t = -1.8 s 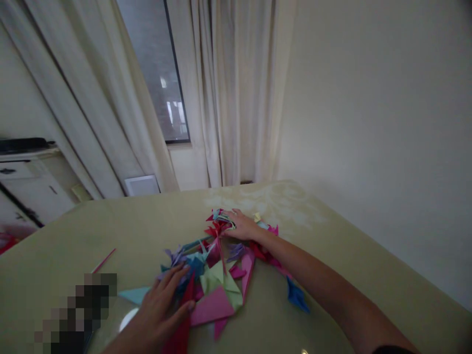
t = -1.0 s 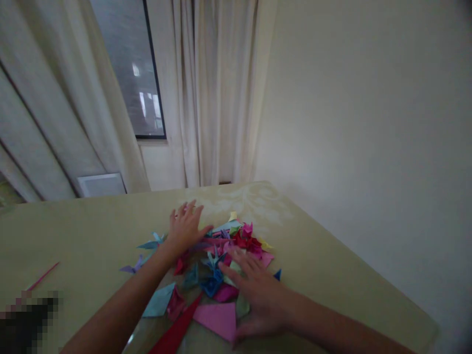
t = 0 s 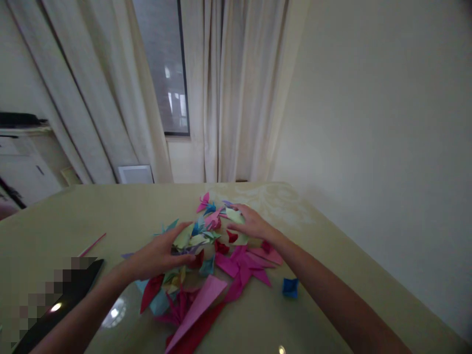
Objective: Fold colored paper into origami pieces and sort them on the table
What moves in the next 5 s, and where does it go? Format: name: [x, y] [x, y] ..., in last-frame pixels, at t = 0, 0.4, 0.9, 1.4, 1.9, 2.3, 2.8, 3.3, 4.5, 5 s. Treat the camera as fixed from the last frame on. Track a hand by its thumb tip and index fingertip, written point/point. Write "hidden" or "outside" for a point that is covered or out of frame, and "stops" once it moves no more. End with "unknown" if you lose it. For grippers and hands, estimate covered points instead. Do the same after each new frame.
light green paper pinwheel: [235, 218] [225, 217] [180, 266] stops
small blue paper flower: [291, 288] [291, 288] [291, 288] [291, 288] [291, 288] [291, 288] [260, 290] [242, 285] [268, 256] [257, 255]
pile of colorful origami: [198, 256] [194, 256] [192, 260] [197, 260] [196, 269] [182, 272] [167, 281] [158, 288] [145, 284] [145, 284]
left hand: [193, 254]/[196, 224] [175, 229]/[171, 220] [180, 241]/[183, 226] [186, 238]/[186, 228] [225, 281]/[225, 254] [242, 307]/[240, 278] [245, 283]/[245, 259] [226, 277]/[227, 266] [240, 289]/[252, 279] [237, 280]/[251, 269]
right hand: [227, 228]/[227, 207] [223, 230]/[221, 209] [188, 211]/[192, 209] [212, 215]/[214, 208] [250, 220]/[249, 216] [250, 237]/[246, 229] [244, 248]/[243, 235] [246, 263]/[245, 254] [265, 254]/[266, 249] [259, 253]/[259, 242]

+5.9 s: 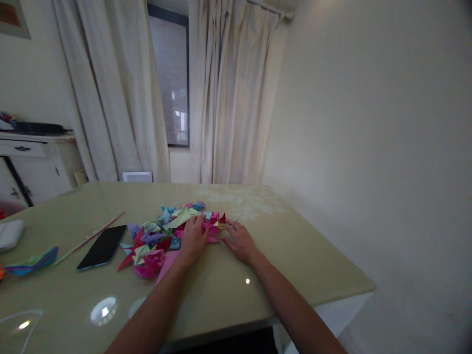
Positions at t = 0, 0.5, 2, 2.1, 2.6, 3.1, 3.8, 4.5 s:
magenta paper pinwheel: [211, 230] [225, 229] [227, 229] [227, 229] [233, 221] [238, 199] stops
light green paper pinwheel: [184, 217] [184, 217] [184, 217] [184, 217] [184, 217] [186, 214] [230, 218] [219, 225]
left hand: [205, 226]/[206, 216] [219, 230]/[226, 221] [224, 227]/[222, 222] [225, 229]/[223, 222] [209, 214]/[208, 215] [181, 225]/[181, 218] [214, 225]/[217, 224] [219, 227]/[217, 228]
right hand: [221, 239]/[219, 224] [224, 234]/[222, 222] [228, 226]/[240, 209] [228, 226]/[242, 208] [237, 214]/[240, 216] [245, 206]/[249, 206] [225, 226]/[227, 216] [221, 229]/[225, 232]

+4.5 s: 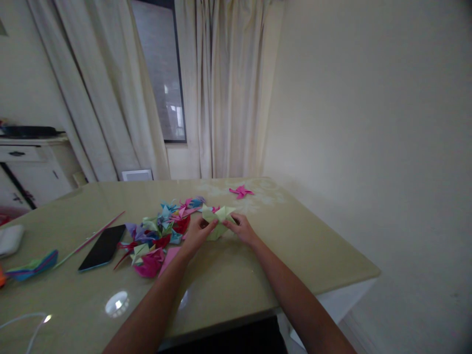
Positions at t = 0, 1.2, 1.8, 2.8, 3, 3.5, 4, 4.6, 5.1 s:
light green paper pinwheel: [218, 219] [253, 194] stops
pink paper airplane: hidden [209, 232] [218, 220] [234, 206] [255, 198] [250, 257] [251, 255] [255, 257] hidden
pink paper airplane: hidden hidden hidden [211, 234] [211, 234] [217, 239] [241, 236] [255, 251] [254, 256]
left hand: [219, 221]/[217, 222] [210, 238]/[205, 232] [219, 220]/[221, 221] [204, 217]/[208, 215] [206, 233]/[211, 228] [217, 237]/[209, 237] [239, 241]/[237, 234] [242, 247]/[244, 248] [243, 257]/[244, 256]
right hand: [221, 223]/[226, 226] [244, 206]/[245, 206] [217, 224]/[216, 222] [234, 208]/[230, 211] [255, 197]/[251, 205] [250, 258]/[252, 253] [255, 253]/[250, 237] [261, 243]/[263, 243] [257, 249]/[258, 247]

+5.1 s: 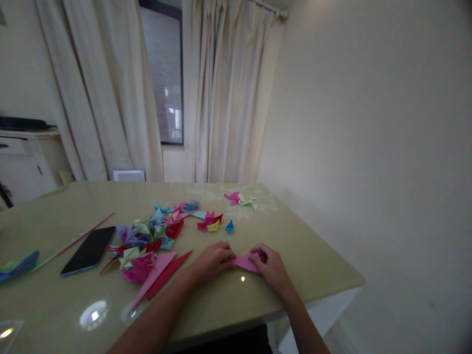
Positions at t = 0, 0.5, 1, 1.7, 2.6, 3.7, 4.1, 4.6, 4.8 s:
small blue paper flower: [230, 227] [230, 227] [236, 232] [243, 230] [237, 238] [237, 227] [255, 229] [261, 229] [262, 231]
small yellow paper flower: [214, 226] [214, 226] [214, 226] [217, 225] [229, 239] [230, 235] [250, 231] [256, 231] [257, 233]
small magenta paper flower: [202, 227] [202, 227] [202, 227] [202, 227] [202, 227] [214, 230] [241, 239] [247, 242] [247, 242]
small red paper flower: [219, 218] [219, 218] [219, 218] [219, 218] [219, 218] [219, 218] [219, 218] [226, 229] [229, 234]
pink paper airplane: [246, 263] [251, 274] stops
left hand: [235, 263]/[236, 263] [238, 280]/[234, 271] [232, 284]/[226, 272] [215, 231]/[219, 230] [227, 243]/[233, 241] [208, 234]/[213, 226] [234, 246]/[246, 238] [220, 230]/[225, 229] [227, 238]/[230, 236]
right hand: [250, 255]/[251, 254] [243, 236]/[239, 236] [237, 234]/[233, 233] [247, 230]/[244, 231] [237, 235]/[236, 236] [225, 237]/[234, 233] [250, 233]/[253, 231] [256, 235]/[258, 233] [257, 236]/[259, 232]

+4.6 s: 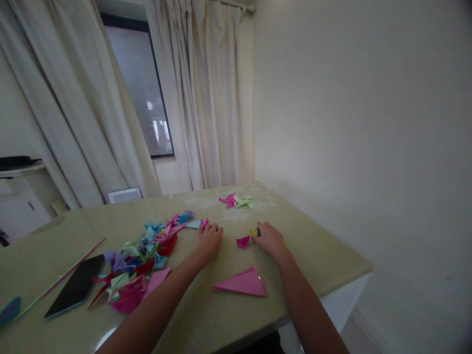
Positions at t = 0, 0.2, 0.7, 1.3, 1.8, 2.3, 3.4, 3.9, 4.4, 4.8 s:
small blue paper flower: [258, 230] [259, 232] [256, 241] stops
small yellow paper flower: [254, 233] [254, 234] [248, 242] stops
small pink origami piece: [204, 225] [204, 225] [214, 228] [227, 231] [230, 225] [252, 215] stops
pink paper airplane: [157, 280] [157, 280] [157, 280] [157, 280] [157, 280] [157, 280] [157, 280] [157, 280] [151, 280] [141, 287]
light blue paper airplane: [194, 224] [194, 224] [194, 224] [194, 224] [194, 224] [206, 234] [218, 238] [236, 281] stops
left hand: [216, 238]/[221, 236] [224, 246]/[227, 243] [204, 230]/[210, 224] [219, 229]/[222, 230] [218, 224]/[222, 221] [199, 238]/[207, 232] [216, 245]/[218, 244] [203, 240]/[205, 231] [157, 289]/[157, 281] [138, 303]/[145, 296]
right hand: [254, 237]/[257, 234] [255, 237]/[257, 233] [249, 245]/[253, 240] [245, 235]/[244, 228] [230, 221]/[229, 217] [251, 220]/[249, 213] [226, 229]/[219, 234] [247, 264]/[249, 269] [237, 292]/[235, 271] [235, 288]/[239, 277]

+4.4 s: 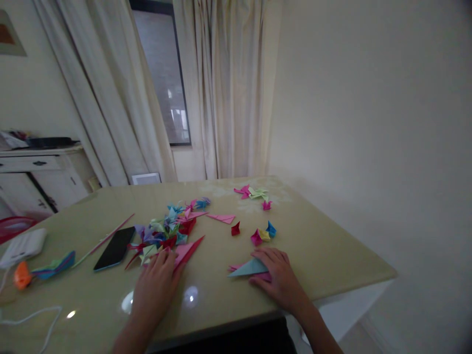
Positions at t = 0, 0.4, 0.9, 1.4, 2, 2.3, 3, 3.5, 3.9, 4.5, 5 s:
pink paper airplane: [181, 253] [173, 257] [256, 284] [264, 266] [257, 271] [253, 266] [257, 271] [251, 273] [255, 273] stops
light blue paper airplane: [250, 267] [250, 269] [246, 268] [258, 274] [254, 264] hidden hidden hidden hidden hidden hidden
red paper airplane: [189, 255] [189, 255] [189, 255] [189, 255] [189, 255] [189, 255] [189, 255] [199, 262] [206, 274] [255, 303] [262, 277]
left hand: [179, 263]/[179, 256] [164, 271]/[169, 267] [246, 300]/[248, 303] [242, 264]/[242, 273] [239, 268]/[239, 268] [239, 267]/[244, 264] [243, 271]/[244, 275] [188, 267]/[193, 266] [206, 273]/[211, 268] [238, 290]/[238, 298] [240, 280]/[242, 281]
right hand: [251, 276]/[250, 257] [250, 273]/[254, 263] [256, 272]/[258, 265] [264, 277]/[267, 256] [254, 271]/[255, 258] [259, 267]/[255, 263] [262, 266]/[257, 255] [267, 262]/[261, 256] [254, 291]/[253, 277] [253, 302]/[242, 288] [269, 270]/[271, 269]

